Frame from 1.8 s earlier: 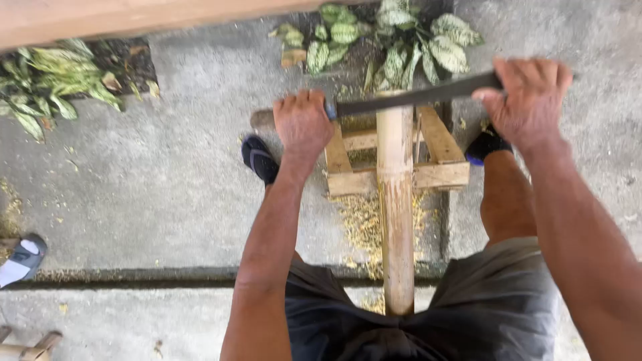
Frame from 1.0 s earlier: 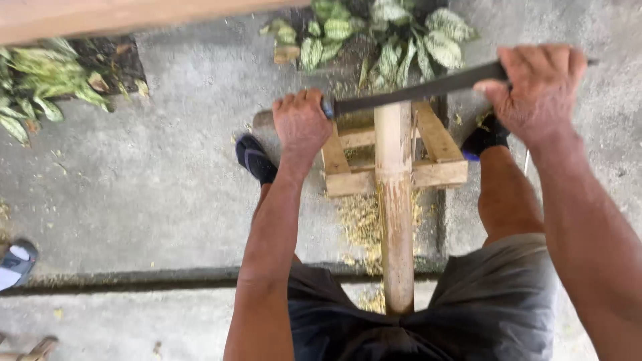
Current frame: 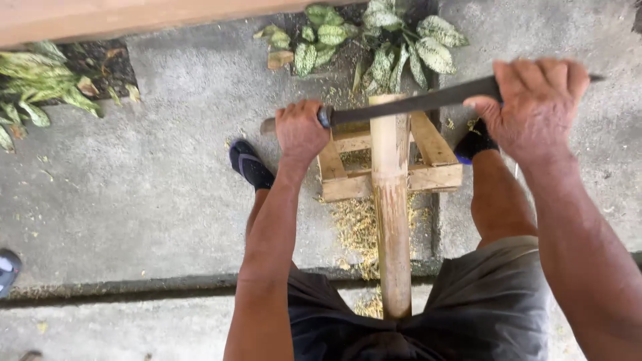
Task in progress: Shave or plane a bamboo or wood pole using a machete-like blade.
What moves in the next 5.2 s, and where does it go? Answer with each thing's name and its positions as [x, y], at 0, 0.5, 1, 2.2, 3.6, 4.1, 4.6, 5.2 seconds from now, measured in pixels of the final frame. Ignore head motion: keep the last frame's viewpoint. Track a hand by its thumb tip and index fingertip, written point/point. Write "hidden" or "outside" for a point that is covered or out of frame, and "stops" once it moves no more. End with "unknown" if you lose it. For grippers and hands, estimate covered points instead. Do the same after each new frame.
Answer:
long dark machete: [421, 102] [419, 101] [417, 107] [382, 84] [392, 94] [394, 93] [395, 116] [394, 100]
left hand: [327, 110]/[320, 113] [323, 103]/[319, 104] [326, 106]/[321, 106] [339, 156]/[326, 145] [346, 127]/[323, 133] [345, 122]/[319, 130] [343, 138]/[319, 148] [343, 123]/[319, 130]

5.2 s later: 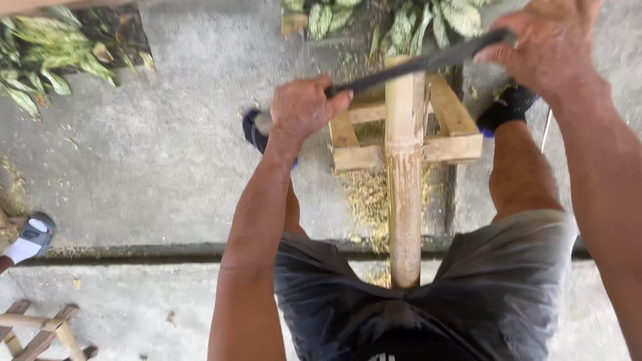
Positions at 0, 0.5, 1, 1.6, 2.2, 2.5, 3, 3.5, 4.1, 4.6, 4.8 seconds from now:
long dark machete: [406, 68] [407, 104] [405, 73] [404, 135] [320, 169] [349, 180] [355, 203] [349, 160] [334, 178] [333, 144] [335, 144]
bamboo pole: [404, 167] [404, 167] [404, 167] [404, 167] [404, 167] [404, 167] [404, 167] [404, 167] [391, 179] [392, 176] [395, 170]
left hand: [350, 94]/[325, 103] [351, 120]/[332, 116] [349, 97]/[323, 105] [339, 158]/[320, 165] [348, 238]/[347, 238] [362, 238]/[363, 240] [377, 246]/[370, 239] [369, 208]/[345, 198] [361, 238]/[352, 227] [357, 215]/[349, 207] [360, 212]/[351, 204]
right hand: [489, 58]/[500, 41] [482, 93]/[499, 76] [491, 66]/[512, 43] [464, 132]/[497, 93] unknown

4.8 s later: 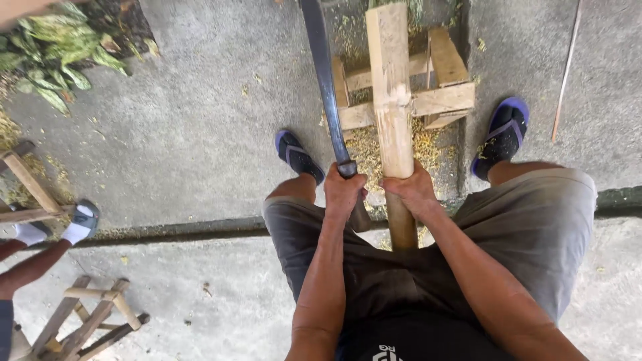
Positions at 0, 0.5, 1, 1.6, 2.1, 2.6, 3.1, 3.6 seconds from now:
long dark machete: [331, 106] [337, 130] [332, 148] [321, 141] [318, 136] [320, 138] [328, 133] [327, 135]
bamboo pole: [394, 125] [400, 137] [381, 129] stops
left hand: [362, 173]/[354, 168] [366, 196]/[357, 188] [363, 203]/[354, 197] [361, 193]/[350, 189] [361, 190]/[348, 185] [351, 179]/[346, 180] [353, 184]/[354, 180] [360, 182]/[357, 178]
right hand: [382, 183]/[395, 162] [386, 199]/[397, 174] [491, 240]/[517, 211] [503, 237]/[480, 239] [510, 245]/[503, 242] [555, 183]/[597, 161] [553, 173]/[575, 153] [548, 171]/[565, 152]

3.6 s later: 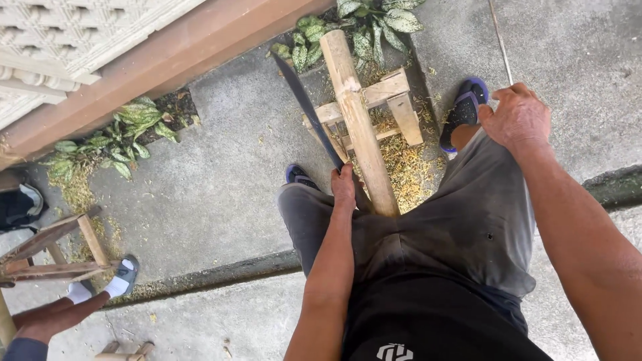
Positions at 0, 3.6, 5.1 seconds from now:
long dark machete: [317, 126] [335, 59] [326, 44]
left hand: [348, 163]/[348, 165] [314, 74]/[301, 94] [289, 68]/[286, 70]

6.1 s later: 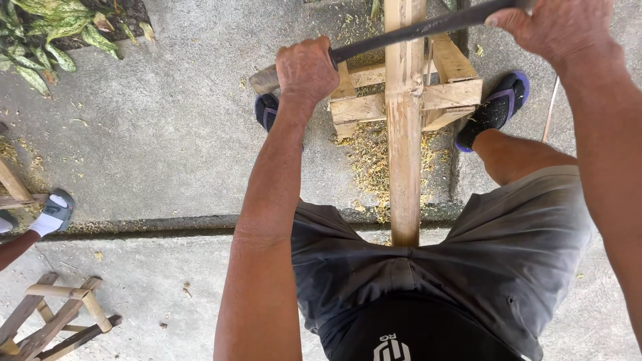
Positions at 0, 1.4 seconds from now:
long dark machete: [403, 34] [400, 18]

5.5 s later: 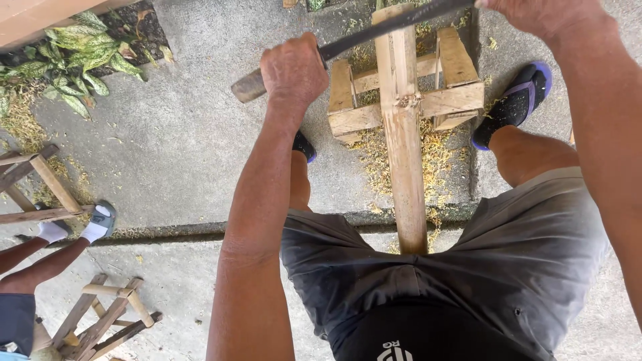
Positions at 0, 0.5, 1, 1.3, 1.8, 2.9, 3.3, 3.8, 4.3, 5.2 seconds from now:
long dark machete: [389, 25] [401, 87] [378, 25] [382, 40] [400, 91] [400, 78] [401, 82] [399, 98] [400, 97] [396, 88]
left hand: [314, 59]/[305, 57] [320, 108]/[314, 112] [307, 62]/[304, 60] [309, 78]/[306, 81] [318, 116]/[316, 118] [319, 116]/[314, 119] [316, 117]/[314, 119] [318, 121]/[313, 122] [323, 128]/[314, 124] [331, 137]/[306, 138]

